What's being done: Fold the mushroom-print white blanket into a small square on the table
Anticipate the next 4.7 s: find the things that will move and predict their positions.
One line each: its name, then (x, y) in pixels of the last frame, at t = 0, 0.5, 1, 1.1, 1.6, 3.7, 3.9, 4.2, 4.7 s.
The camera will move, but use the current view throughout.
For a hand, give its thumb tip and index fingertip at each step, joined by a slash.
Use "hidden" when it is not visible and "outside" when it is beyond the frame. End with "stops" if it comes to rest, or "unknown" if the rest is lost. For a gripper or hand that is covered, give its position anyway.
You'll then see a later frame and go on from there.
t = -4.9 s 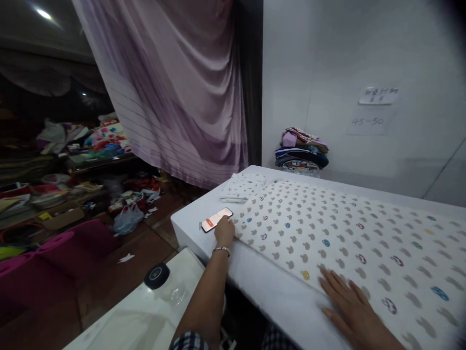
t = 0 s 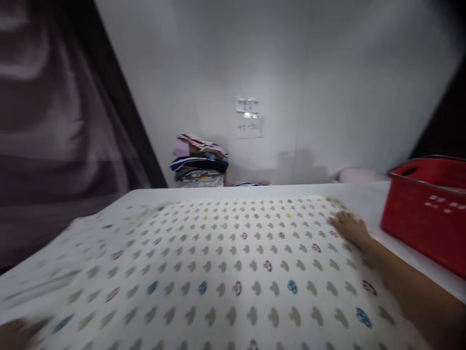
white mushroom-print blanket: (244, 255) (248, 262) (246, 264) (243, 264) (242, 262) (233, 256) (233, 256) (232, 257) (240, 243)

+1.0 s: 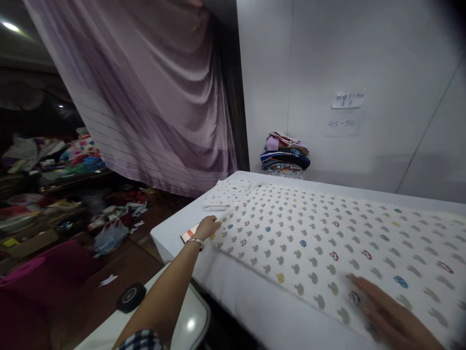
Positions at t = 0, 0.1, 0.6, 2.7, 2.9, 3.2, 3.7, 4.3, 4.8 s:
white mushroom-print blanket: (335, 240) (332, 239) (333, 238) (322, 237) (322, 237) (321, 237) (326, 230) (317, 227) (317, 226)
left hand: (219, 224)/(218, 226) (221, 223)/(219, 226) (228, 223)/(228, 225) (240, 196)/(239, 195) (242, 198)/(239, 196) (239, 202)/(237, 201) stops
right hand: (366, 306)/(354, 282) (323, 288)/(312, 274) (223, 234)/(230, 222) (218, 235)/(214, 230) (215, 244)/(211, 239) (215, 246)/(211, 241) (250, 209)/(249, 204) (258, 188)/(257, 186) (255, 187)/(254, 182)

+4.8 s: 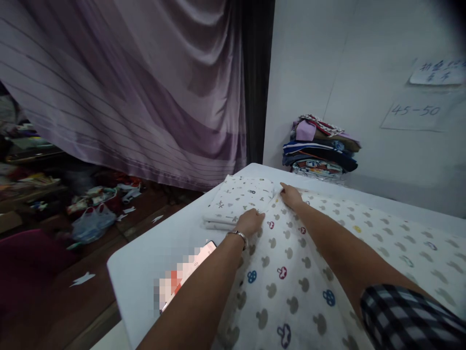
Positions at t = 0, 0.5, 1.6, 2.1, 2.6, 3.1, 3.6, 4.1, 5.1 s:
white mushroom-print blanket: (364, 258) (375, 259) (375, 264) (374, 264) (375, 265) (375, 265) (376, 265) (377, 266) (380, 269)
right hand: (283, 192)/(280, 183) (293, 197)/(292, 193) (277, 202)/(272, 201) (277, 203)/(273, 203) (276, 199)/(273, 199) (274, 200)/(273, 201) (276, 201)/(272, 199) (279, 199)/(276, 198) (287, 198)/(282, 188)

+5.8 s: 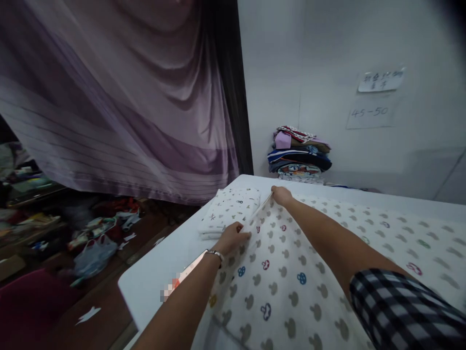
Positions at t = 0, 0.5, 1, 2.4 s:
white mushroom-print blanket: (342, 253) (416, 314) outside hidden
left hand: (247, 235)/(244, 233) (252, 275)/(253, 278) unknown
right hand: (273, 194)/(272, 192) (306, 189)/(299, 186) (435, 203)/(424, 203) unknown

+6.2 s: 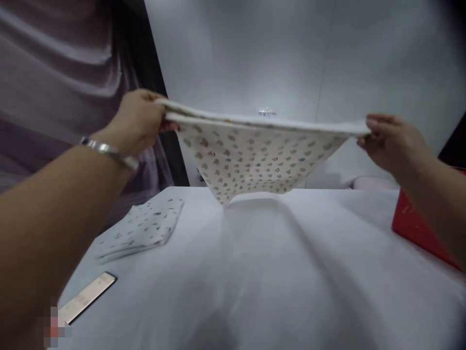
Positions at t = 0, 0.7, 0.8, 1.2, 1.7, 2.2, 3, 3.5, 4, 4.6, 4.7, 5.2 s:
white mushroom-print blanket: (255, 156) (259, 259) (259, 260) (256, 268) (257, 259) (252, 251) stops
left hand: (161, 127)/(166, 121) outside outside (172, 349)/(175, 342) (203, 222)/(203, 224) (213, 206)/(210, 208) (223, 217)/(220, 210) stops
right hand: (367, 127)/(366, 121) (367, 301)/(362, 297) (366, 303)/(361, 299) (349, 308)/(343, 297) (274, 288)/(266, 266) (276, 295)/(266, 268) (273, 287)/(264, 265) (287, 208)/(292, 213) (281, 198)/(285, 194) (280, 199)/(283, 194) (281, 200)/(282, 193) (282, 201)/(281, 202)

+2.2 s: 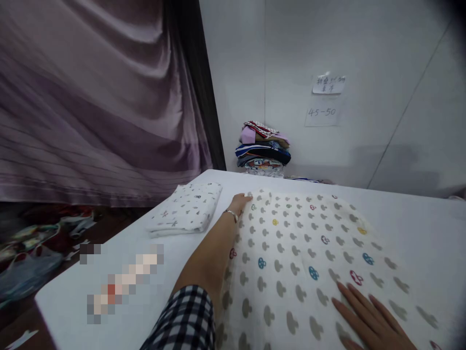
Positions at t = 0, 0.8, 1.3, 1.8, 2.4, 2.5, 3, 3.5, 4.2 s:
left hand: (254, 197)/(250, 198) (265, 211)/(261, 202) stops
right hand: (348, 349)/(334, 305) (347, 341)/(330, 299) (360, 215)/(368, 224) (349, 200)/(354, 194) (346, 201)/(349, 193) (347, 201)/(347, 192) (347, 204)/(345, 204) (339, 205)/(337, 198) (348, 200)/(346, 197)

